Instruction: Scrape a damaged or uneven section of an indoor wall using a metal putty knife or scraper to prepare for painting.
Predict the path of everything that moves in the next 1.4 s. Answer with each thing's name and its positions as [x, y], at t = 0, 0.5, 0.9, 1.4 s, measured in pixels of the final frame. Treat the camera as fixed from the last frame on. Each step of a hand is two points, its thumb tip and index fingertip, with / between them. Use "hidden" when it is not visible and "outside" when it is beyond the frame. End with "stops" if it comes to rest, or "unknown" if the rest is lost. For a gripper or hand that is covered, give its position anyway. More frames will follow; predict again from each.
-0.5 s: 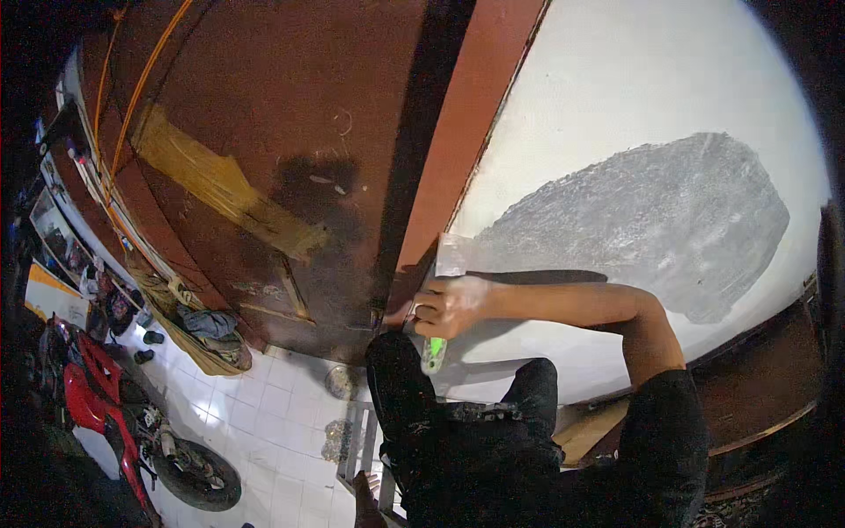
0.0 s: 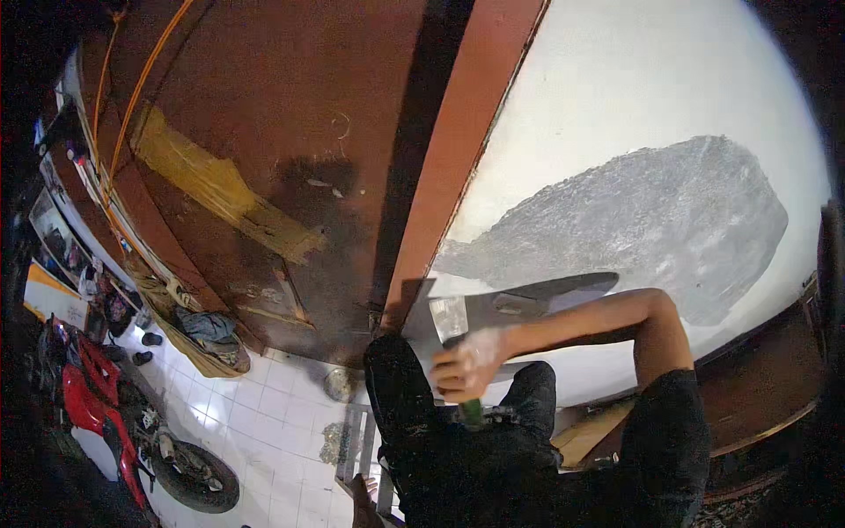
green-handled metal scraper: [459, 362] [473, 283] [466, 326] [479, 298]
right hand: [458, 372]/[450, 369] [469, 319]/[469, 312] [466, 353]/[455, 345] [488, 331]/[478, 324]

